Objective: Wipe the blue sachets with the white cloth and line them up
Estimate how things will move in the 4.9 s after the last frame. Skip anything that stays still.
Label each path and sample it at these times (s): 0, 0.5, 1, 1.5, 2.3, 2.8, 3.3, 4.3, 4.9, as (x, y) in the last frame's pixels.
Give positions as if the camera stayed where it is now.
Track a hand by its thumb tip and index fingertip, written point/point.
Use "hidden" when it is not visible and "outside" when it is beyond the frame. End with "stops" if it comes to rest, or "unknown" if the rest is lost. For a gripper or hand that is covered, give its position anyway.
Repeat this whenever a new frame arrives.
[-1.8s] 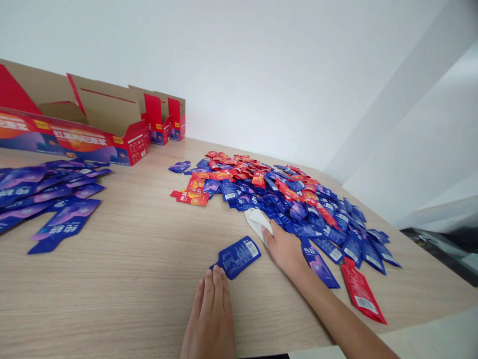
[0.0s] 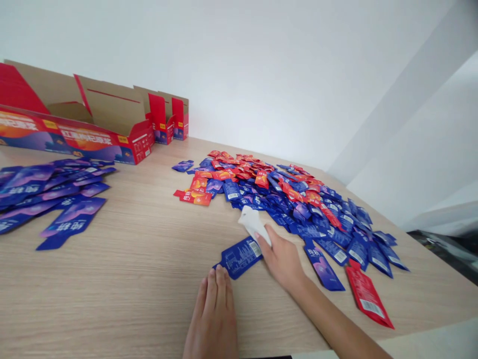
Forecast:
white cloth: (253, 223) (226, 248) (236, 239) (255, 230) (276, 233) (250, 239) (263, 227) (237, 245) (263, 232)
blue sachet: (240, 257) (232, 268) (234, 261) (241, 256) (242, 260) (240, 266) (241, 262) (235, 268) (239, 262)
left hand: (226, 312)/(227, 275) (225, 313)/(227, 276) (225, 313)/(228, 275) (221, 312)/(227, 275) (226, 256)/(230, 250) (233, 310)/(236, 279) (239, 310)/(235, 280) (234, 312)/(236, 281) (233, 297)/(233, 271)
right hand: (257, 238)/(257, 234) (249, 249)/(248, 243) (253, 244)/(252, 239) (262, 240)/(261, 236) (280, 232)/(274, 226) (262, 247)/(261, 241) (266, 236)/(265, 231) (255, 246)/(254, 242) (273, 237)/(273, 235)

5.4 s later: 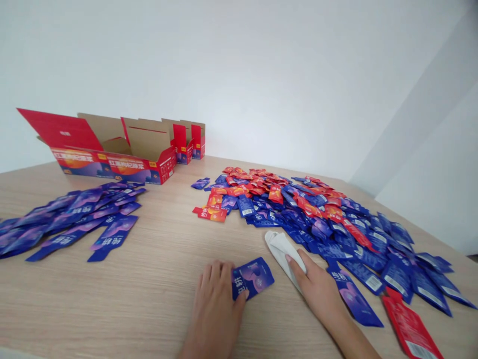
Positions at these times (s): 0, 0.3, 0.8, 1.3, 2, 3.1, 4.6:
white cloth: (282, 252) (282, 253) (283, 253) (282, 254) (292, 273) (292, 273) (280, 280)
blue sachet: (251, 279) (240, 289) (62, 246) (35, 250) hidden hidden hidden
blue sachet: (355, 298) (355, 298) (355, 298) (351, 290) (347, 283) (249, 302) (241, 279)
left hand: (236, 288)/(235, 271) (226, 284)/(226, 291) (99, 234)/(98, 240) (54, 234)/(41, 233) (218, 279)/(218, 273) unknown
right hand: (291, 257)/(289, 255) (291, 258)/(290, 254) (290, 261)/(289, 254) (290, 264)/(289, 256) (336, 280)/(344, 270) (248, 321)/(238, 293) (292, 265)/(283, 264)

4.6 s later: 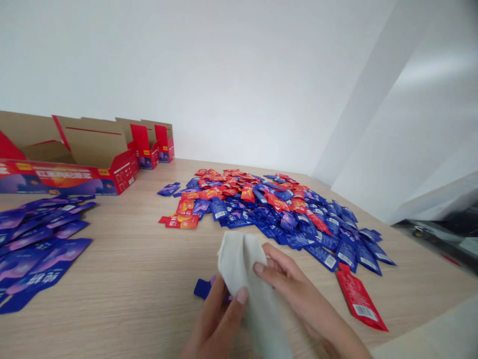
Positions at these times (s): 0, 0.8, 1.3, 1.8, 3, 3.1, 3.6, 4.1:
white cloth: (248, 281) (270, 288) (303, 258) (237, 288) (282, 272) (284, 273) (248, 269) (276, 270)
blue sachet: (208, 289) (231, 300) (236, 291) (203, 297) (231, 289) (231, 289) (229, 291) (233, 290)
right hand: (257, 263)/(251, 264) (267, 261)/(257, 263) (296, 263)/(298, 243) (239, 300)/(220, 270) (268, 282)/(259, 261) (273, 277)/(268, 258) (259, 286)/(247, 263) (272, 285)/(256, 264)

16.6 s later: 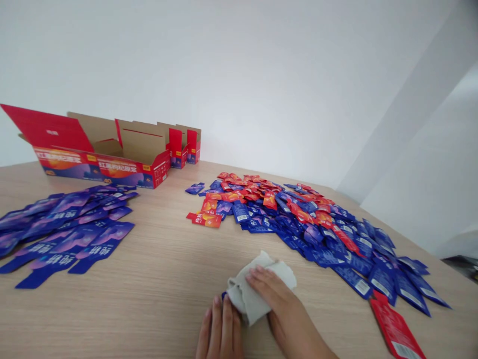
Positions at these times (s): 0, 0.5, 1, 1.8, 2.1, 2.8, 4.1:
white cloth: (258, 285) (252, 297) (276, 275) (297, 275) (281, 274) (256, 294) (285, 274)
blue sachet: hidden hidden (242, 293) (254, 301) (255, 298) (253, 313) (255, 298)
right hand: (271, 307)/(245, 282) (271, 313)/(243, 288) (288, 302)/(263, 271) (309, 287)/(297, 268) (295, 289)/(284, 265) (268, 314)/(252, 291) (294, 286)/(284, 270)

